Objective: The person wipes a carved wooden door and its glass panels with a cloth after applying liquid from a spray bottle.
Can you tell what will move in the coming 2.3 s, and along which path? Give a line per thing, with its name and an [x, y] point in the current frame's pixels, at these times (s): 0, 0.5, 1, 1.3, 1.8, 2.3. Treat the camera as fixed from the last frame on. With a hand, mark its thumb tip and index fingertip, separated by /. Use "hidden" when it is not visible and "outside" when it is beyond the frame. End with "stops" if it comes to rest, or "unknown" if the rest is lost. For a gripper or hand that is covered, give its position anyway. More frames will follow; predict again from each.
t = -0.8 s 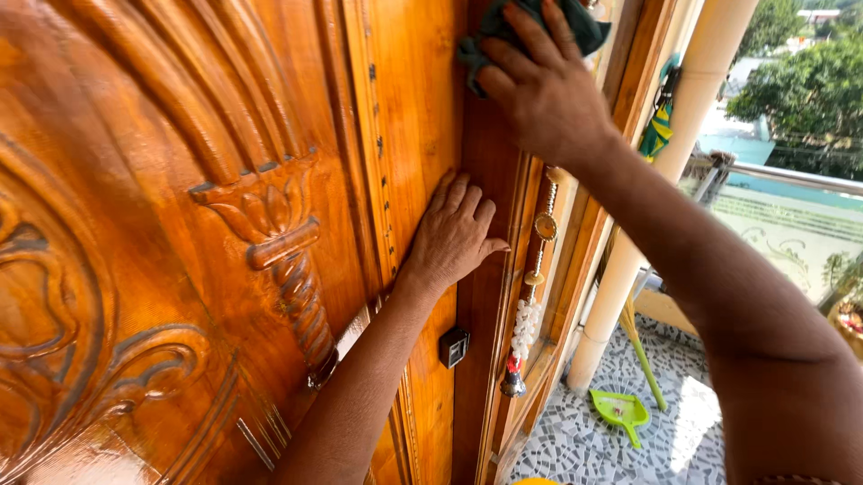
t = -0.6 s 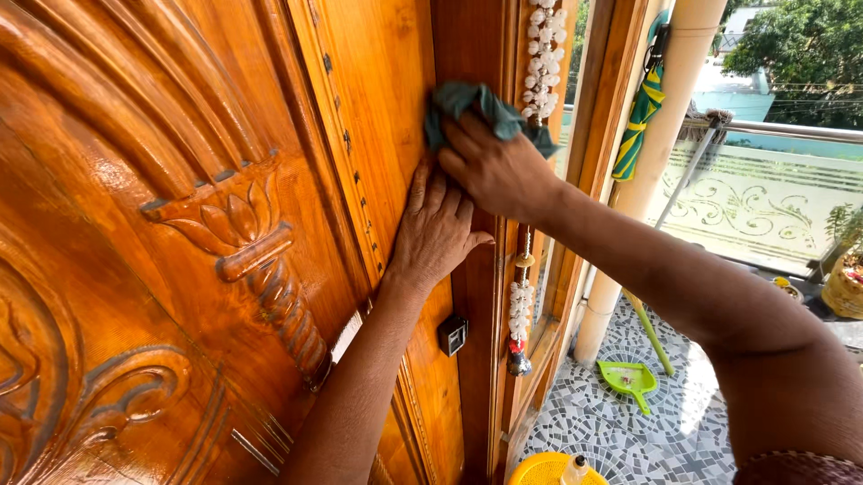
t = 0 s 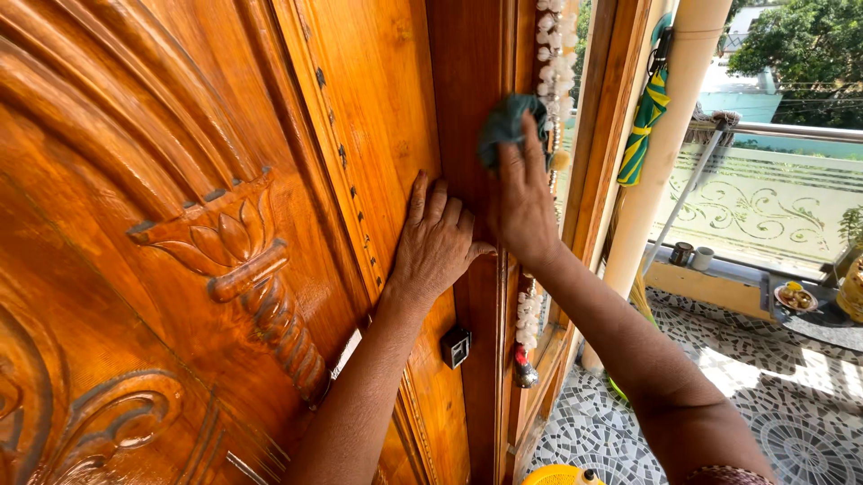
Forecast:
dark green cloth: [514, 128] [504, 143] [491, 150] [483, 217] [491, 255] [498, 282]
left hand: [495, 249]/[456, 215] [493, 248]/[455, 230] [429, 271]/[421, 265] [454, 308]/[424, 287] [449, 342]/[437, 334] [449, 351]/[441, 353]
right hand: [508, 171]/[497, 121] [496, 184]/[476, 152] [468, 206]/[450, 178] [460, 247]/[446, 224] [481, 272]/[458, 267] [496, 299]/[465, 296]

